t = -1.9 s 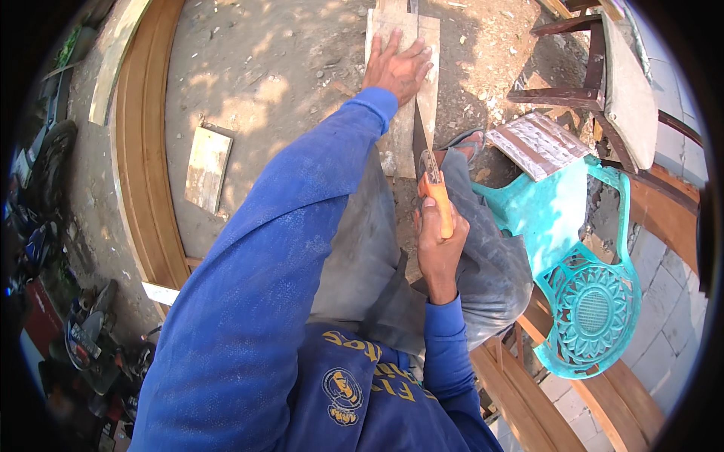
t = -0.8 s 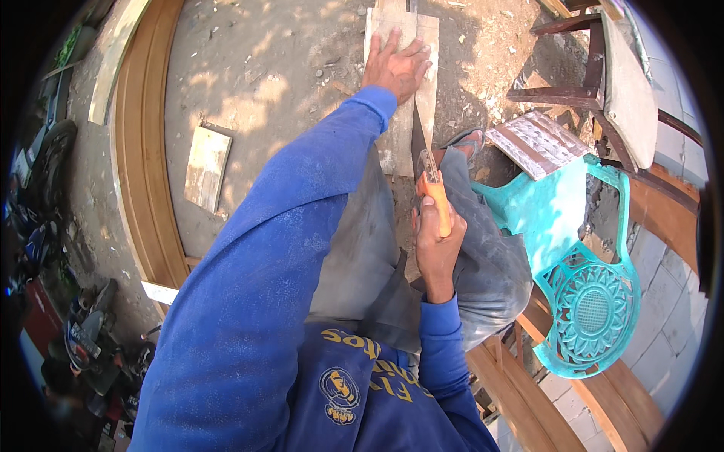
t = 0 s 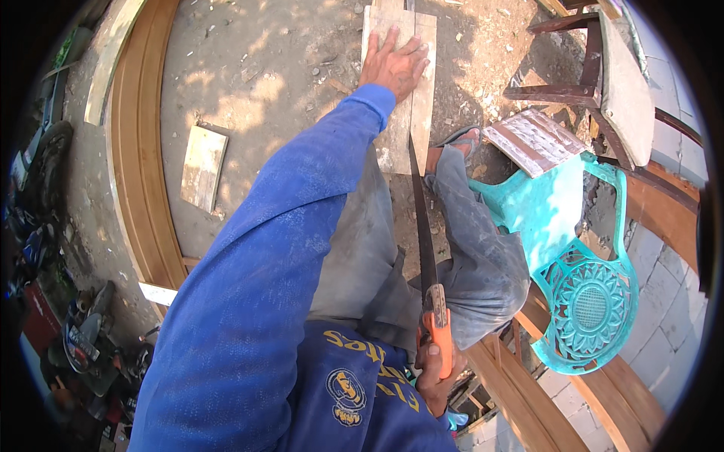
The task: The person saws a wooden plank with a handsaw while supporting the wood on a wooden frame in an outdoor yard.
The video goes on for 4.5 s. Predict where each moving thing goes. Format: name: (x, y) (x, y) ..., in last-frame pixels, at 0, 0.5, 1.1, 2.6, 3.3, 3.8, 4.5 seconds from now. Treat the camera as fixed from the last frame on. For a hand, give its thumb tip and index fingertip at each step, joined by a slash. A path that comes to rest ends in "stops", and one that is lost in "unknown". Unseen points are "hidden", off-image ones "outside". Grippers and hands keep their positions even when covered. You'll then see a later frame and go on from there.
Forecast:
handsaw with orange handle: (431, 271) (432, 247) (427, 273) (418, 192) (420, 285) (427, 290) (427, 246)
left hand: (425, 63)/(425, 47) (424, 63)/(425, 46) (422, 62)/(423, 46) (419, 61)/(422, 44) (409, 56)/(412, 41) (415, 55)/(415, 38) (425, 59)/(420, 44)
right hand: (434, 333)/(426, 314) (435, 303)/(424, 294) (423, 329)/(419, 319) (409, 228)/(411, 241) (414, 325)/(413, 310) (420, 337)/(423, 313) (429, 299)/(421, 294)

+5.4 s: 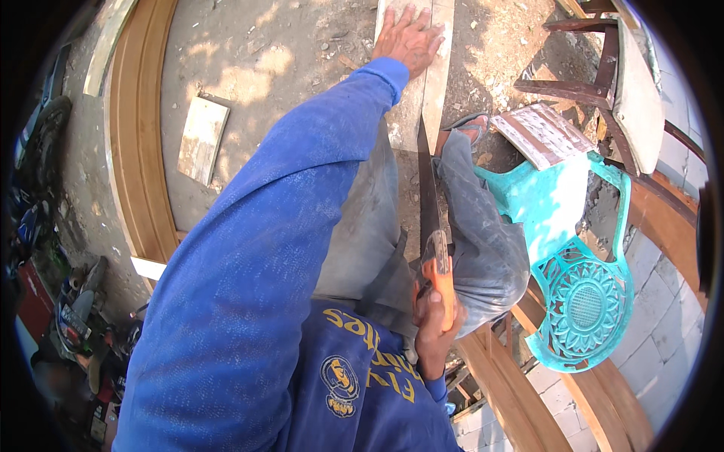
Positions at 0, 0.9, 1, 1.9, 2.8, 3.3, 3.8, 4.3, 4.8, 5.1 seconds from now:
handsaw with orange handle: (434, 232) (436, 172) (433, 166) (438, 261) (429, 196) (429, 185) (424, 198) (416, 240) (417, 218) (415, 236)
left hand: (438, 40)/(436, 27) (447, 41)/(448, 25) (446, 40)/(447, 24) (444, 40)/(445, 24) (439, 39)/(442, 23) (444, 44)/(445, 28) (435, 42)/(435, 29) (428, 30)/(431, 16) (425, 28)/(426, 12) (427, 24)/(426, 10)
right hand: (432, 282)/(425, 271) (432, 209)/(419, 201) (433, 204)/(422, 201) (440, 318)/(430, 300) (427, 242)/(416, 243) (424, 234)/(415, 236) (416, 242)/(411, 248) (411, 274)/(410, 267) (400, 256)/(400, 250) (398, 270)/(401, 262)

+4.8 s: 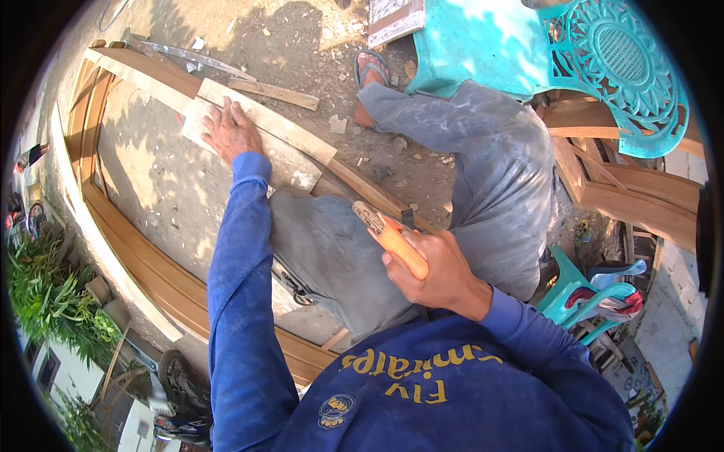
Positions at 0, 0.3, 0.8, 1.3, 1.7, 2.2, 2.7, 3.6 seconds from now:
handsaw with orange handle: (366, 216) (381, 228) (393, 233) (390, 229) (370, 217) (378, 221) (388, 230) (372, 152)
right hand: (383, 255)/(389, 246) (395, 265)/(397, 254) (403, 270)/(409, 262) (410, 267)/(403, 244) (388, 258)/(393, 246) (395, 264)/(403, 255) (405, 271)/(409, 260) (394, 194)/(399, 190)

